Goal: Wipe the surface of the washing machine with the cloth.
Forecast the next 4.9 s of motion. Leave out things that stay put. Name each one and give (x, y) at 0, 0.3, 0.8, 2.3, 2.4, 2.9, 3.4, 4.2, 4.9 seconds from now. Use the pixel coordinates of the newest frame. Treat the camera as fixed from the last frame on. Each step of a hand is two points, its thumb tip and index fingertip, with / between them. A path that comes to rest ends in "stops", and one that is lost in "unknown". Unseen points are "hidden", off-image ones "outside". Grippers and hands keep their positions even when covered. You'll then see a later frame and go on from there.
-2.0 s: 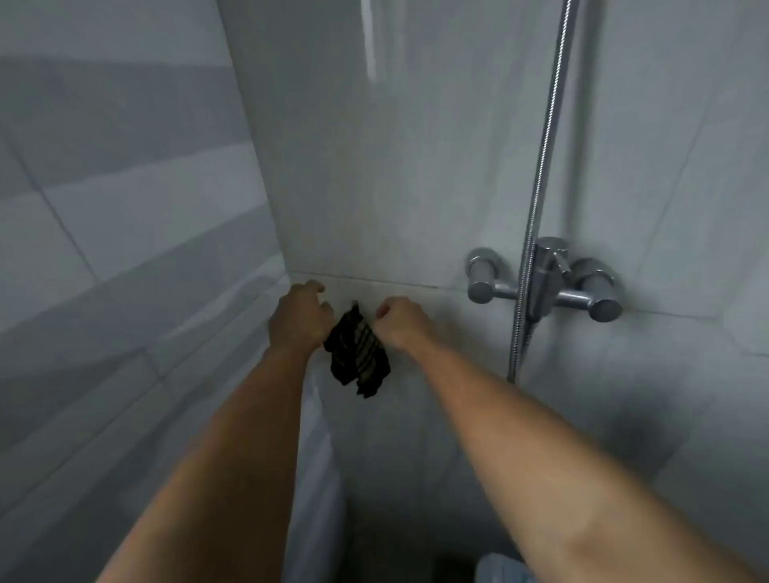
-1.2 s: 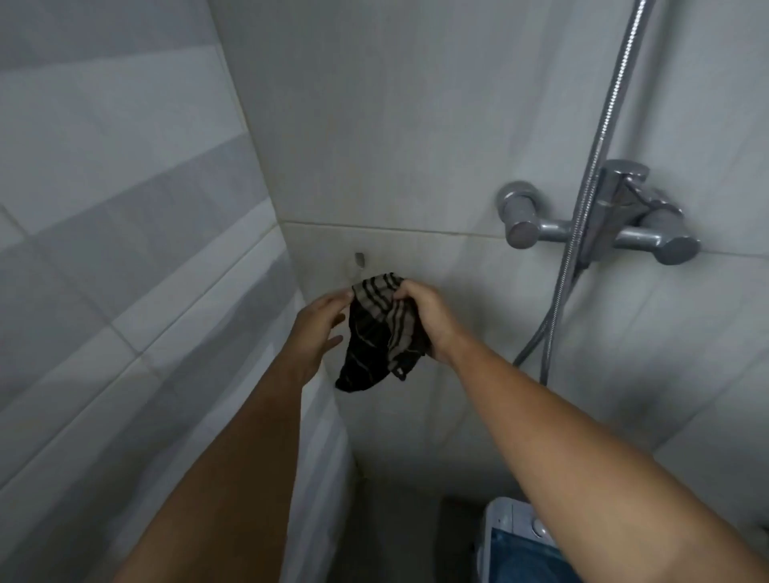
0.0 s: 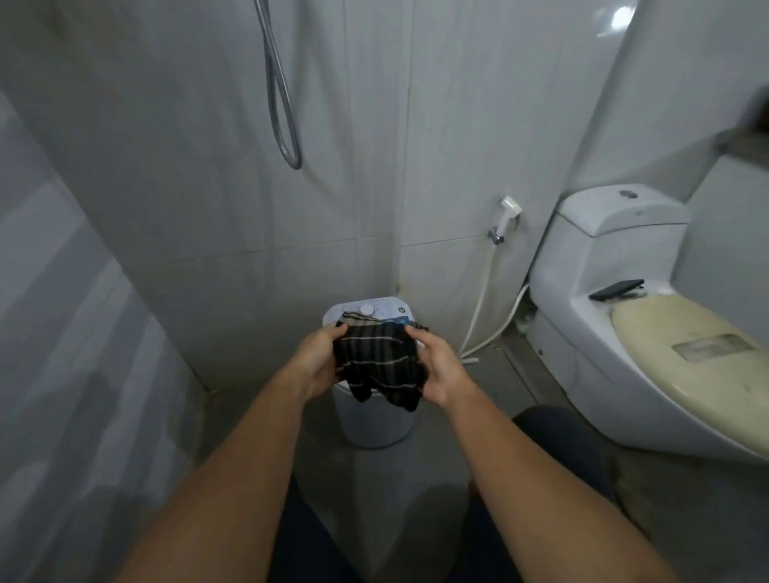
dark plaid cloth: (379, 359) (382, 353) (379, 355) (359, 317) (357, 301) (334, 303) (327, 314) stops
left hand: (346, 330)/(362, 331) (362, 341)/(341, 311) (344, 327)/(345, 334) (318, 346)/(321, 350) (314, 355)/(319, 354) (321, 353)/(326, 351) stops
right hand: (402, 330)/(391, 336) (399, 338)/(418, 305) (397, 335)/(401, 337) (364, 326)/(358, 313) (362, 308)/(355, 295) (338, 313)/(339, 301) (343, 326)/(328, 310) (338, 321)/(329, 310) (341, 313)/(332, 304)

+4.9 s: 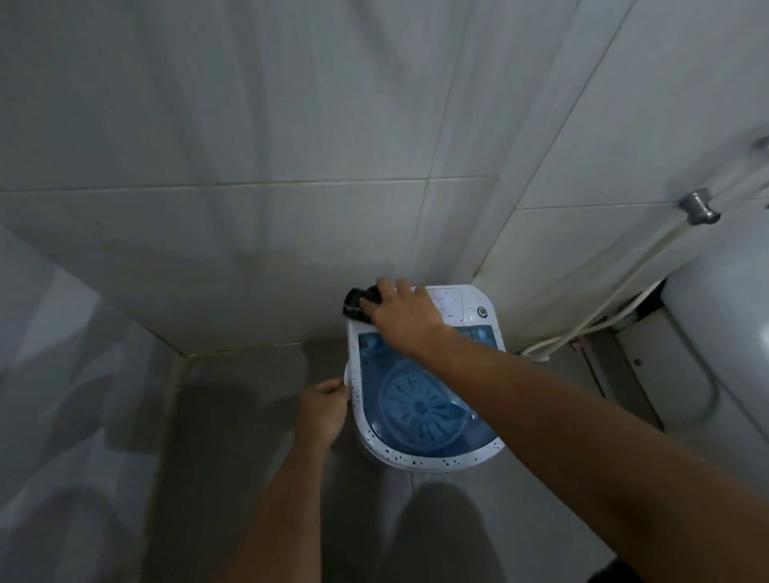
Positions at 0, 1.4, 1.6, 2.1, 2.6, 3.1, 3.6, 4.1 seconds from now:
dark plaid cloth: (362, 303) (378, 328) (385, 287) (363, 294) (392, 328) (484, 279) (450, 319) (444, 290)
right hand: (385, 315)/(369, 294) (400, 356)/(383, 322) (404, 307)/(395, 281) (390, 319)/(372, 288) (412, 362)/(403, 323) (490, 288)/(490, 275) (467, 346)/(455, 317) (463, 322)/(451, 293)

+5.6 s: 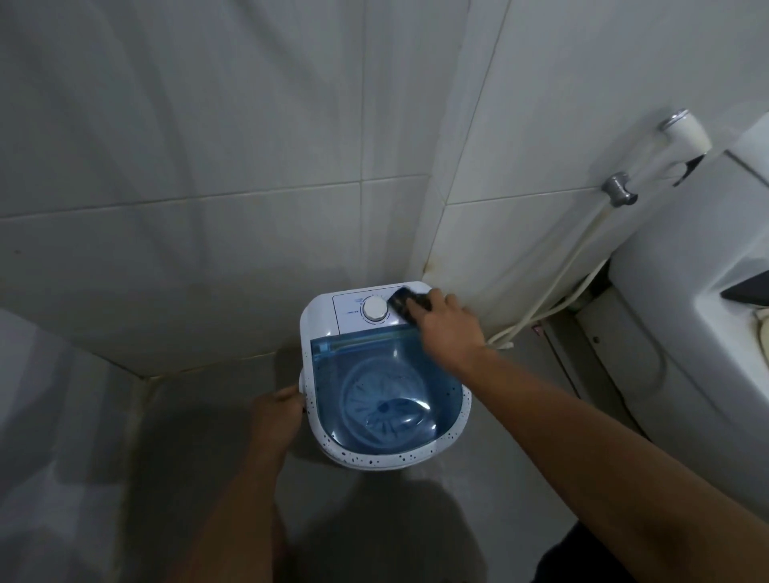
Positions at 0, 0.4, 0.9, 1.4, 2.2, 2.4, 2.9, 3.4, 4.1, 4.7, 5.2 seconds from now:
dark plaid cloth: (408, 303) (426, 294) (457, 341) (470, 401) (356, 458) (388, 461) (330, 455) (300, 329) (302, 326) (327, 427) (309, 352)
left hand: (305, 396)/(315, 383) (305, 403)/(315, 384) (309, 404)/(313, 387) (309, 419)/(318, 403) (307, 424)/(320, 414) (305, 416)/(319, 401) (304, 400)/(304, 398) (296, 404)/(303, 397) (277, 414)/(304, 401) (302, 389)/(303, 395) (301, 389)/(303, 392)
right hand: (431, 328)/(415, 297) (433, 288)/(420, 275) (464, 341)/(452, 322) (475, 402)/(469, 373) (376, 493)/(356, 455) (414, 491)/(387, 457) (367, 478)/(334, 450) (326, 342)/(306, 318) (328, 340)/(303, 317) (344, 444)/(331, 424) (325, 371)/(314, 349)

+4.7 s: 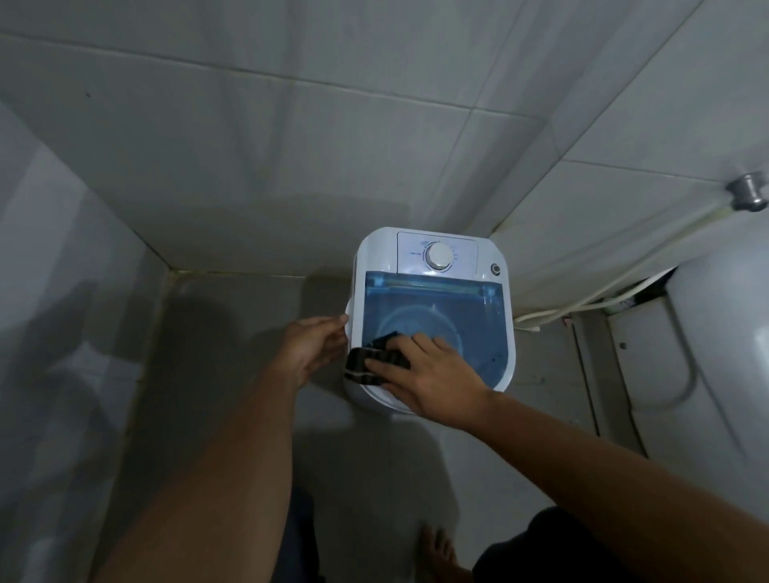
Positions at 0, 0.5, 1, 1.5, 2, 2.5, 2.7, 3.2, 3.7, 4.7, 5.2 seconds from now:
dark plaid cloth: (373, 361) (366, 283) (403, 277) (387, 321) (371, 332) (373, 303) (364, 376) (372, 384) (376, 393) (449, 303) (485, 370)
left hand: (351, 318)/(349, 324) (349, 318)/(348, 321) (346, 318)/(346, 316) (348, 317)/(349, 294) (349, 317)/(350, 301) (351, 317)/(354, 307) stops
right hand: (388, 380)/(376, 358) (378, 305)/(371, 281) (410, 297)/(408, 271) (403, 344)/(393, 318) (389, 352)/(377, 325) (385, 326)/(375, 300) (386, 393)/(360, 373) (379, 408)/(357, 391) (400, 414)/(372, 395) (459, 330)/(457, 300) (478, 396)/(485, 369)

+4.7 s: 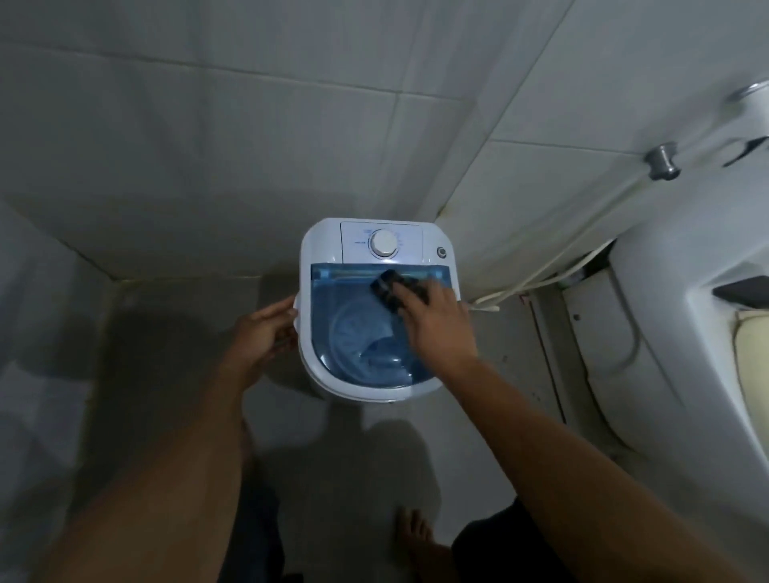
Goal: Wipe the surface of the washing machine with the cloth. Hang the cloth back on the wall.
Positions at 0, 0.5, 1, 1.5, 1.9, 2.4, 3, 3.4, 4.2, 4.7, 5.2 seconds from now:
dark plaid cloth: (396, 290) (435, 352) (454, 318) (384, 308) (307, 273) (322, 264) (414, 396) (442, 357) hidden hidden hidden
left hand: (298, 314)/(303, 298) (301, 313)/(304, 297) (303, 313)/(305, 297) (300, 311)/(304, 297) (297, 313)/(302, 299) (298, 313)/(303, 298) (369, 350)/(363, 352) (368, 262)/(389, 244) unknown
right hand: (407, 315)/(404, 286) (429, 378)/(435, 351) (452, 339)/(456, 314) (394, 336)/(389, 305) (317, 303)/(308, 269) (339, 296)/(328, 262) (404, 397)/(402, 342) (502, 407)/(496, 303) unknown

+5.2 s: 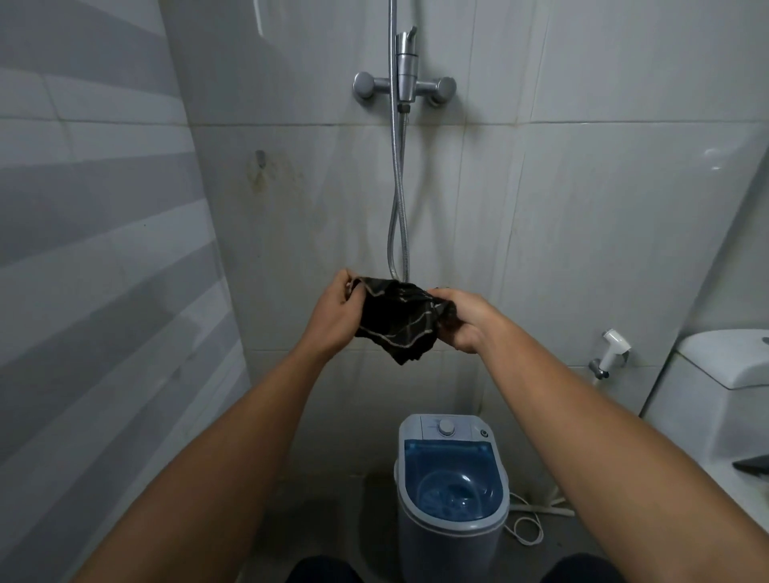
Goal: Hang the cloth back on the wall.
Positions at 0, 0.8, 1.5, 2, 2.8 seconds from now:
dark plaid cloth: (399, 319) (400, 304) (332, 269) (256, 258) (263, 196)
left hand: (362, 283)/(363, 293) (373, 286)/(382, 274) (306, 282)/(306, 278) (260, 196)/(264, 210) (240, 169)/(242, 168)
right hand: (424, 299)/(424, 301) (424, 302)/(426, 305) (346, 216)/(345, 218) (280, 221)/(272, 221) (269, 158)/(268, 156)

